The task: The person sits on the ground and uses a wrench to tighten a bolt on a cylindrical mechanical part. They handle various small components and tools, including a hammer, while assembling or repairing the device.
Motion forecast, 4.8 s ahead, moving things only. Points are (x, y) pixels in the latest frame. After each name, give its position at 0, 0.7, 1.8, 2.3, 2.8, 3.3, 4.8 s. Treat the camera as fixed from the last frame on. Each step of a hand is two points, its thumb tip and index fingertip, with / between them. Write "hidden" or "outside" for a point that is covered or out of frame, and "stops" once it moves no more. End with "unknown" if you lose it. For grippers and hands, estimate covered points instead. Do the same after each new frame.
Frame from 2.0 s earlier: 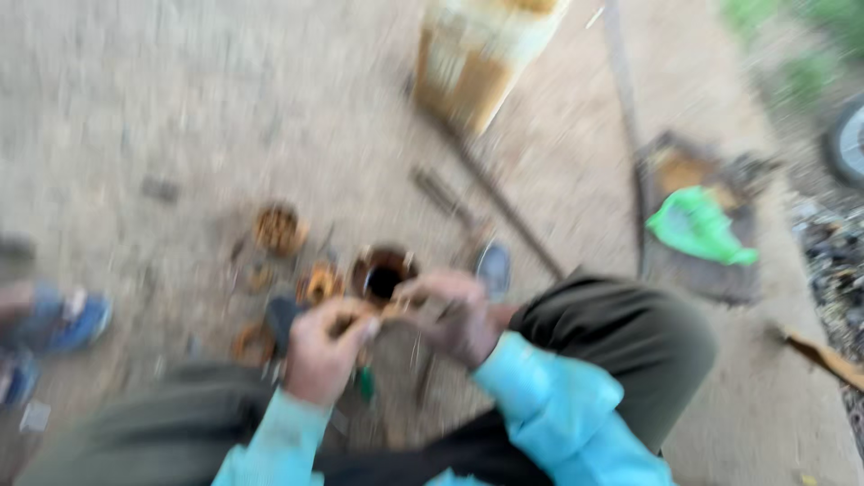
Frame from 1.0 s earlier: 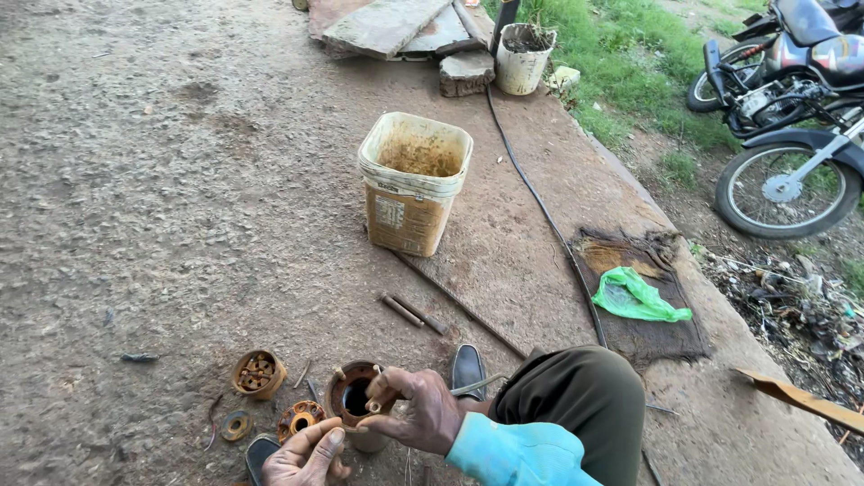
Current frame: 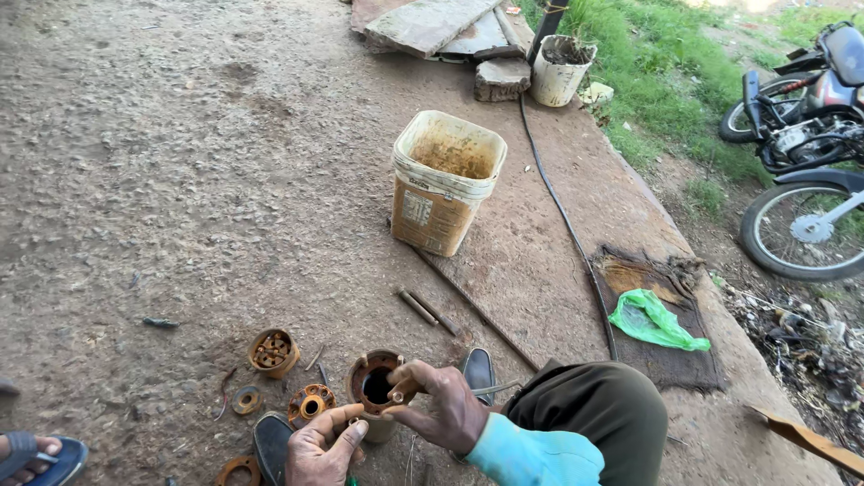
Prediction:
small rusty hex nut: (397, 397) (397, 402) (396, 405) (396, 407) (399, 407) hidden (402, 417)
right hand: (391, 412)/(394, 378) (391, 419)/(389, 393) (390, 420)/(399, 401) (393, 425)/(386, 401) (389, 423)/(396, 400) (396, 419)/(398, 395) (386, 428)/(395, 409)

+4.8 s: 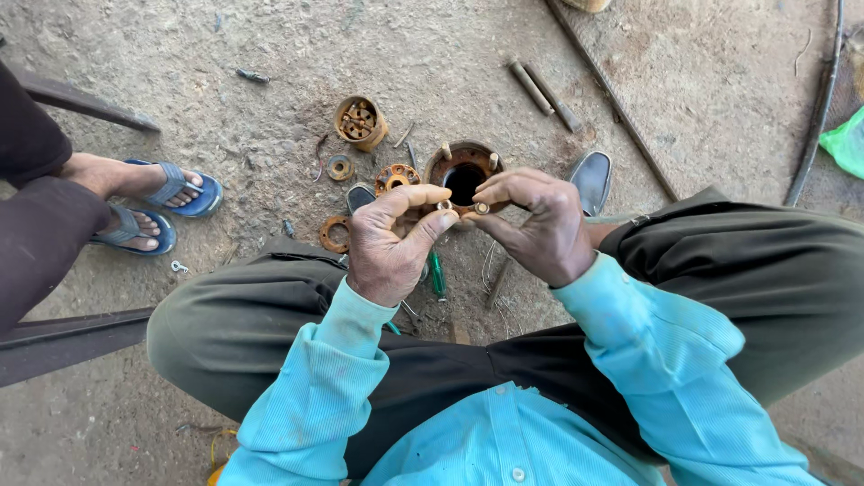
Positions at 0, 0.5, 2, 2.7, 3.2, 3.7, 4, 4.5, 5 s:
small rusty hex nut: (444, 205) (481, 208) (480, 208) (479, 204) (476, 205) (482, 209) (484, 209) (483, 204) hidden
left hand: (447, 216)/(446, 194) (486, 216)/(481, 193) (480, 215)/(492, 185) (492, 220)/(473, 188) (473, 224)/(484, 185) (487, 218)/(492, 197) (484, 218)/(489, 199) (481, 217)/(486, 192) (495, 204)/(488, 197)
right hand: (460, 218)/(474, 198) (479, 219)/(485, 200) (471, 217)/(486, 196) (469, 224)/(484, 202) (475, 214)/(487, 200) (471, 218)/(486, 202) (471, 217)/(492, 203) (480, 216)/(490, 206) (470, 202)/(482, 190)

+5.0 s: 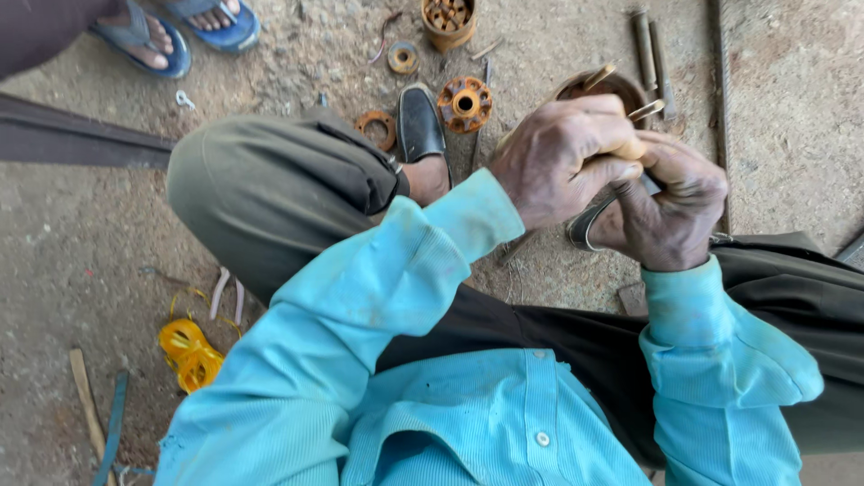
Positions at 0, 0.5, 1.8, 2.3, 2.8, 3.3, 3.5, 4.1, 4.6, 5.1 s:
rusty cylindrical pump housing: (598, 97) (578, 120) hidden hidden (680, 164) (565, 132) stops
long combination wrench: hidden hidden hidden hidden hidden hidden hidden (94, 219) (438, 328) (421, 247)
small silver open-ended wrench: hidden hidden (415, 223) (415, 223) hidden hidden hidden (104, 275) (514, 350) (590, 253)
green-handled cutting pliers: hidden (307, 265) (358, 264) (348, 267) (336, 273) (336, 273) (336, 273) hidden hidden hidden
left hand: (636, 171)/(631, 159) (176, 125)/(173, 144) (400, 285)/(393, 281) (397, 267)/(397, 263) (416, 225)/(411, 225) (404, 239)/(393, 229) (389, 164)/(378, 158) (164, 231)/(170, 236) (501, 350)/(496, 350) (421, 220)/(446, 226)
right hand: (603, 157)/(616, 148) (648, 150)/(632, 132) (653, 155)/(641, 147) (629, 160)/(623, 148) (622, 163)/(661, 107) (607, 241)/(680, 191) (607, 284)/(664, 246) (528, 317)/(518, 273) (526, 332)/(504, 326) (592, 265)/(560, 255)

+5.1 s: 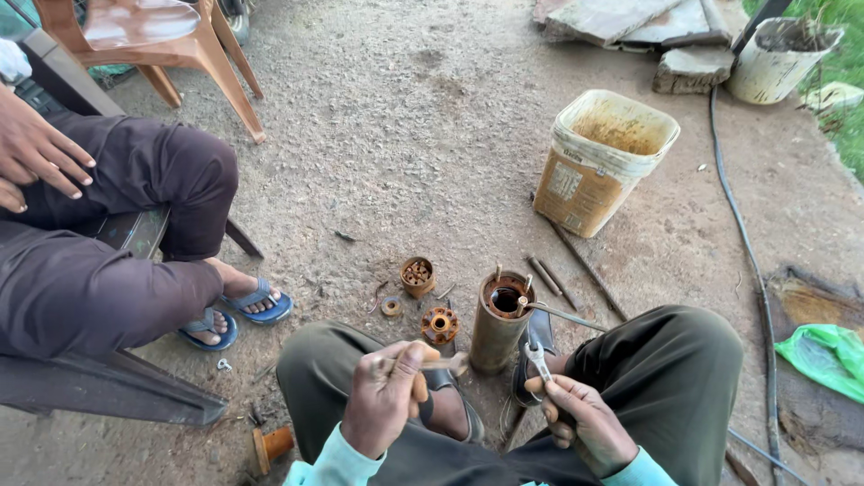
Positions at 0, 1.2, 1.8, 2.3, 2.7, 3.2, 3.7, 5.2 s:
long combination wrench: (425, 364) (485, 365) (507, 365) (526, 369) (540, 365) (527, 364) (517, 360) (491, 353)
small silver open-ended wrench: (547, 379) (519, 356) (517, 354) hidden hidden hidden (533, 351) (560, 354)
left hand: (422, 341)/(438, 352) (486, 361)/(497, 368) (510, 357)/(518, 368) (529, 361)/(536, 370) (544, 358)/(548, 363) (530, 354)/(533, 366) (521, 350)/(527, 363) (496, 343)/(507, 357)
right hand: (550, 384)/(528, 387) (521, 362)/(506, 368) (511, 358)/(500, 360) (513, 367)/(508, 359) (515, 377)/(515, 364) (524, 359)/(516, 362) (534, 350)/(521, 358) (564, 359)/(546, 356)

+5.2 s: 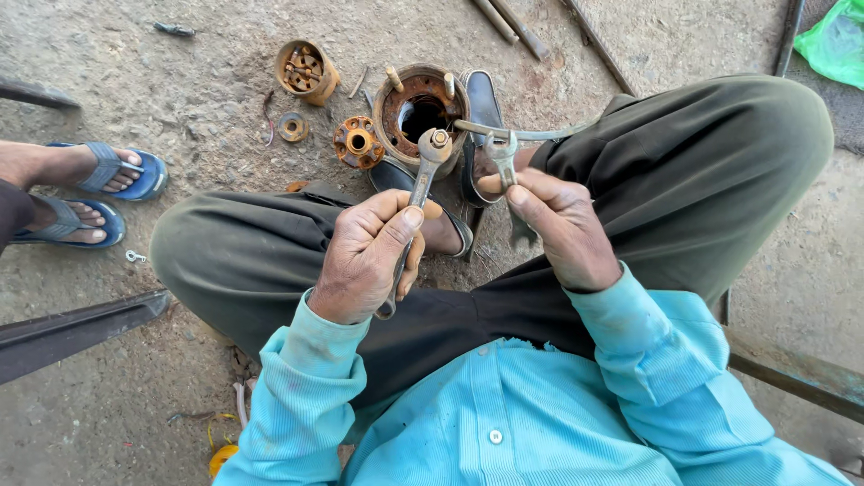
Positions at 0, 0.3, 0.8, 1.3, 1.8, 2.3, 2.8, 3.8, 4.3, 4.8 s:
long combination wrench: (410, 223) (413, 220) (387, 231) (413, 238) (460, 234) (418, 211) (405, 208) (400, 196) (370, 158) (375, 164)
small silver open-ended wrench: (512, 186) (502, 207) (482, 210) (458, 200) (453, 203) (449, 206) (457, 202) (458, 195) (456, 179) (448, 191)
small rusty hex nut: (439, 139) (441, 136) (442, 137) (442, 137) (445, 137) (447, 134) (445, 131) (447, 125) stops
left hand: (414, 211)/(436, 218) (416, 205)/(438, 212) (388, 219)/(410, 223) (414, 233)/(434, 230) (465, 223)/(474, 232) (427, 202)/(444, 220) (419, 215)/(422, 198) (408, 207)/(394, 177) (337, 144)/(341, 109) (369, 155)/(353, 163)
right hand: (517, 199)/(492, 194) (545, 204)/(503, 203) (481, 217)/(470, 187) (451, 208)/(449, 194) (441, 214)/(434, 176) (446, 202)/(433, 174) (453, 191)/(431, 165) (467, 169)/(445, 208) (462, 157)/(453, 214) (463, 164)/(448, 220)

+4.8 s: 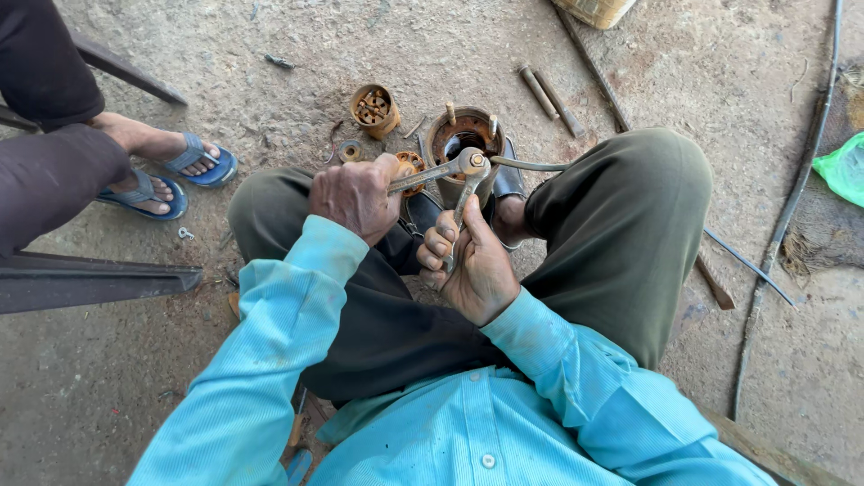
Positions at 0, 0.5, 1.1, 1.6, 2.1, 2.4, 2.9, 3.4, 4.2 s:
long combination wrench: (405, 182) (402, 174) (395, 164) (393, 166) (410, 168) (412, 164) (401, 168) (398, 168) (389, 129)
small silver open-ended wrench: (460, 213) (456, 216) (451, 215) (444, 222) (435, 256) (432, 232) hidden hidden hidden
small rusty hex nut: (477, 161) (479, 162) (472, 159) (477, 154) (474, 151) (473, 151) (473, 159) (474, 166) (458, 170)
left hand: (402, 174)/(388, 177) (401, 148)/(375, 163) (401, 139)/(371, 150) (409, 177)/(383, 171) (409, 184)/(393, 170) (388, 161)/(392, 156) (366, 163)/(367, 156) (337, 160)/(352, 164) (340, 80)/(349, 100)
right hand: (478, 195)/(455, 237) (475, 195)/(448, 241) (468, 193)/(443, 237) (432, 222)/(411, 248) (430, 265)/(446, 262) (440, 220)/(452, 216) (458, 193)/(467, 140) (463, 195)/(490, 98) (456, 190)/(475, 123)

